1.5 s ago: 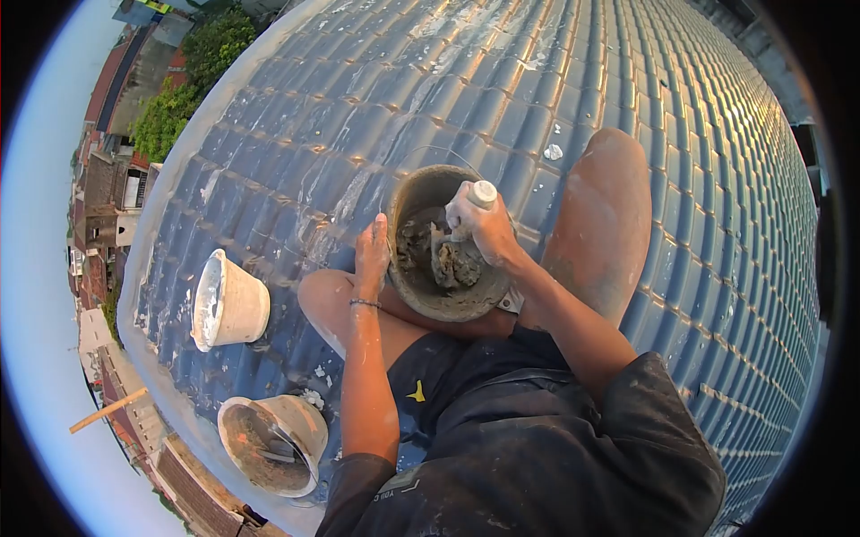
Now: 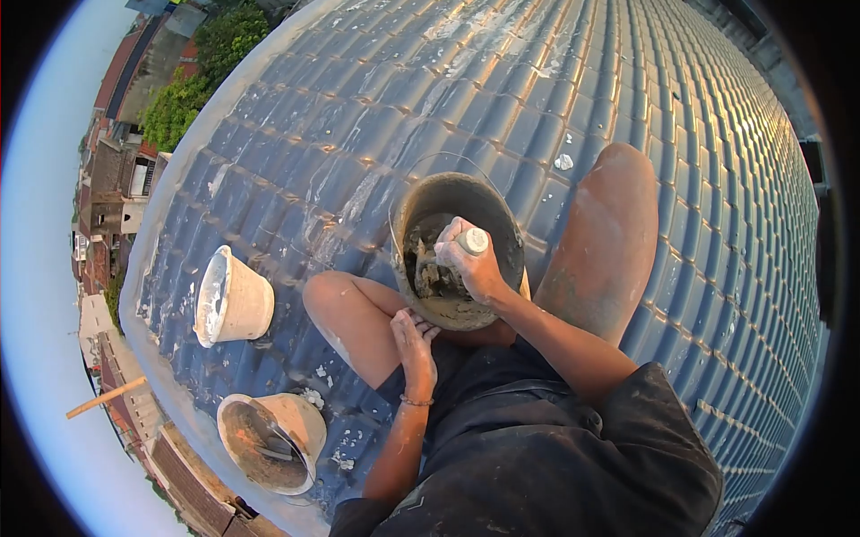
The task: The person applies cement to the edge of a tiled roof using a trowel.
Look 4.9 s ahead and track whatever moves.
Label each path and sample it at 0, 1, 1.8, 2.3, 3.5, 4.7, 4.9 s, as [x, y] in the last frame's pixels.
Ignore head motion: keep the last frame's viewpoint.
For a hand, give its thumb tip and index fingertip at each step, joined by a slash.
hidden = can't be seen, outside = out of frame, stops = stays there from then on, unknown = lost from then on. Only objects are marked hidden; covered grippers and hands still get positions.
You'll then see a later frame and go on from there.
grey cement bucket with wire handle: [457, 251] [442, 254] [448, 257] [449, 255] [452, 254] [438, 259] [445, 255]
trowel with pale handle: [453, 255] [419, 250] [431, 273] [428, 261] [429, 296] [448, 234] [436, 219]
left hand: [400, 314]/[413, 307] [374, 279]/[377, 264] [375, 266]/[379, 251] [377, 263]/[381, 249] [364, 272]/[372, 257] [371, 280]/[386, 272] [366, 278]/[381, 266]
right hand: [440, 246]/[447, 250] [393, 235]/[407, 242] [422, 286]/[430, 280] [410, 249]/[421, 253] [415, 317]/[424, 309] [461, 192]/[466, 203] [438, 182]/[442, 194]

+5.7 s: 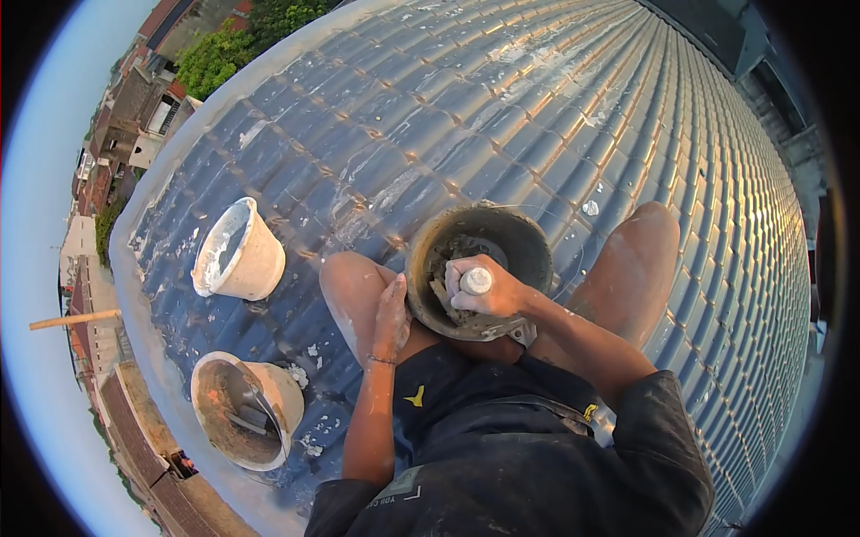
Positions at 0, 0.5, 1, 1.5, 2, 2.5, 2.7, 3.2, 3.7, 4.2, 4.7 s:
grey cement bucket with wire handle: [478, 271] [477, 270] [479, 269] [480, 268] [484, 268] [483, 272] [480, 270] [485, 273] [483, 264] [479, 253] [483, 266]
trowel with pale handle: [461, 289] [466, 254] [453, 285] [496, 245] [457, 267] [456, 291] [476, 248] [457, 310] [475, 282] [493, 252] [477, 238]
left hand: [401, 276]/[419, 271] [399, 274]/[415, 271] [401, 271]/[422, 270] [407, 270]/[423, 266] [410, 270]/[427, 267] [413, 267]/[431, 269] [413, 264]/[431, 264] [417, 267]/[434, 268] [402, 290]/[419, 283] [439, 283]/[453, 282] [407, 260]/[413, 255]
right hand: [457, 299]/[466, 293] [466, 232]/[470, 240] [438, 295]/[443, 290] [499, 216]/[509, 224] [444, 264]/[451, 266] [450, 310]/[457, 297] [462, 230]/[473, 233] [451, 333]/[457, 321] [464, 294]/[477, 286] [482, 225]/[494, 231] [475, 209]/[481, 224]

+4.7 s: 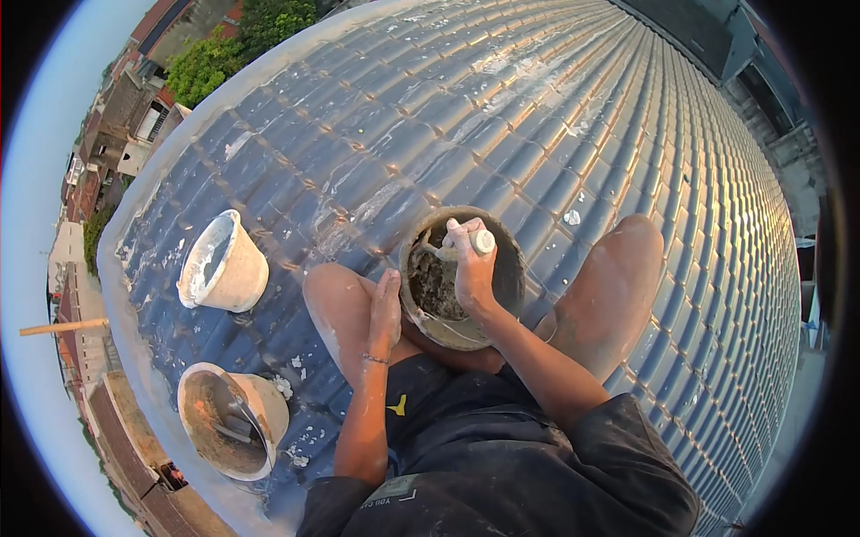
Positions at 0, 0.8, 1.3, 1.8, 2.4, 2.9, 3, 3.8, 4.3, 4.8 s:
grey cement bucket with wire handle: [462, 278] [464, 283] [461, 276] [454, 276] [448, 277] [444, 283] [444, 283] [438, 289] [442, 289] [446, 297]
trowel with pale handle: [453, 251] [486, 257] [446, 289] [469, 271] [444, 278] [444, 275] [446, 284] [476, 300] [471, 264] [508, 292]
left hand: [386, 272]/[393, 268] [394, 294]/[412, 290] [399, 292]/[408, 306] [404, 290]/[412, 304] [404, 294]/[412, 308] [405, 300]/[411, 313] stops
right hand: [451, 222]/[457, 237] [483, 228]/[491, 232] [431, 298]/[441, 295] [461, 260]/[471, 261] [433, 280]/[443, 276] [451, 247]/[463, 253] [441, 281]/[456, 277] [471, 312]/[486, 308] [487, 267]/[487, 257] [508, 299]/[520, 299]

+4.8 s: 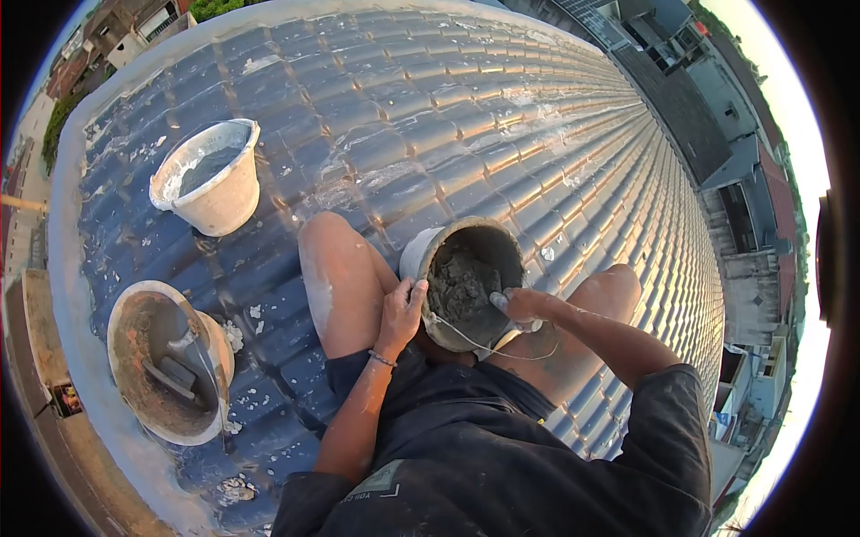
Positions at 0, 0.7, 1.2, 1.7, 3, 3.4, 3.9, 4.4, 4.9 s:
grey cement bucket with wire handle: [465, 283] [469, 277] [467, 278] [471, 277] stops
trowel with pale handle: [496, 298] [491, 308] [503, 306] [489, 300] [496, 263] [458, 256] [503, 275] [489, 290] [503, 280]
left hand: [424, 280]/[415, 295] [424, 275]/[419, 293] [422, 277]/[419, 294] [426, 278]/[422, 294] [417, 277]/[417, 293] [421, 273]/[429, 277] [420, 280]/[427, 290] stops
right hand: [497, 304]/[503, 307] [493, 325]/[502, 318] [516, 343]/[523, 319] [500, 313]/[504, 306] [503, 280]/[504, 277] [464, 290]/[466, 289] [520, 299]/[521, 301] [500, 305]/[493, 304] [510, 304]/[511, 298]

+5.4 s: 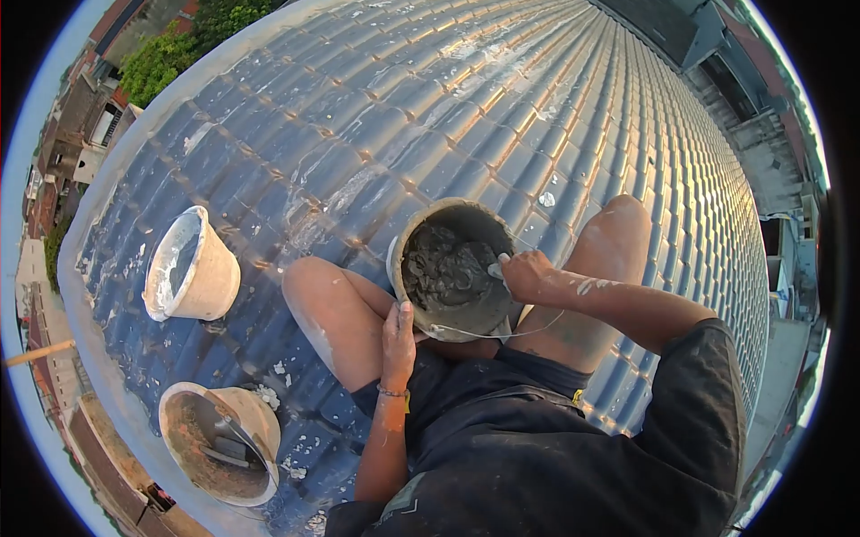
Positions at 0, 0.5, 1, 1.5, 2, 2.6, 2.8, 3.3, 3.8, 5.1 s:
trowel with pale handle: [494, 268] [474, 236] [493, 267] [484, 311] [471, 317] [475, 278] [481, 278] [463, 283] [484, 284] [493, 256]
left hand: [404, 303]/[420, 311] [412, 299]/[415, 305] [408, 305]/[412, 294] [407, 309]/[421, 304] [403, 309]/[420, 310] [401, 304]/[420, 309] [402, 304]/[412, 300] [404, 299]/[411, 295] [405, 292]/[413, 292] [381, 259]/[361, 257]
right hand: [509, 283]/[509, 269] [502, 251]/[483, 225] [516, 280]/[504, 261] [497, 333]/[495, 305] [469, 335]/[471, 329] [494, 263]/[471, 284] [504, 264]/[484, 287] [471, 273]/[471, 282] [499, 292]/[484, 273] [522, 244]/[532, 224]

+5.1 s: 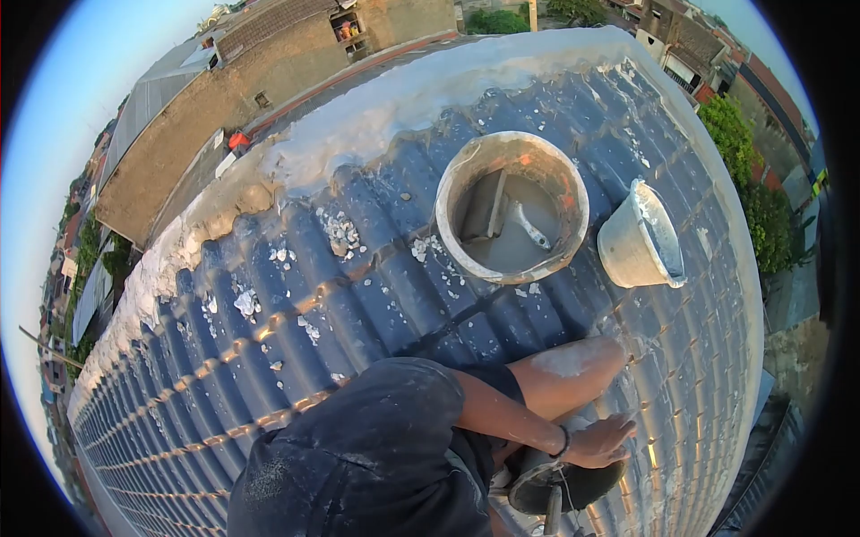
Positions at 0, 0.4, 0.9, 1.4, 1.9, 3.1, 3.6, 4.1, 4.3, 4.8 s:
right hand: [575, 533]/outside [598, 527]/[599, 532] [590, 522]/[593, 534] [602, 525]/[603, 528] [640, 530]/[643, 519] unknown

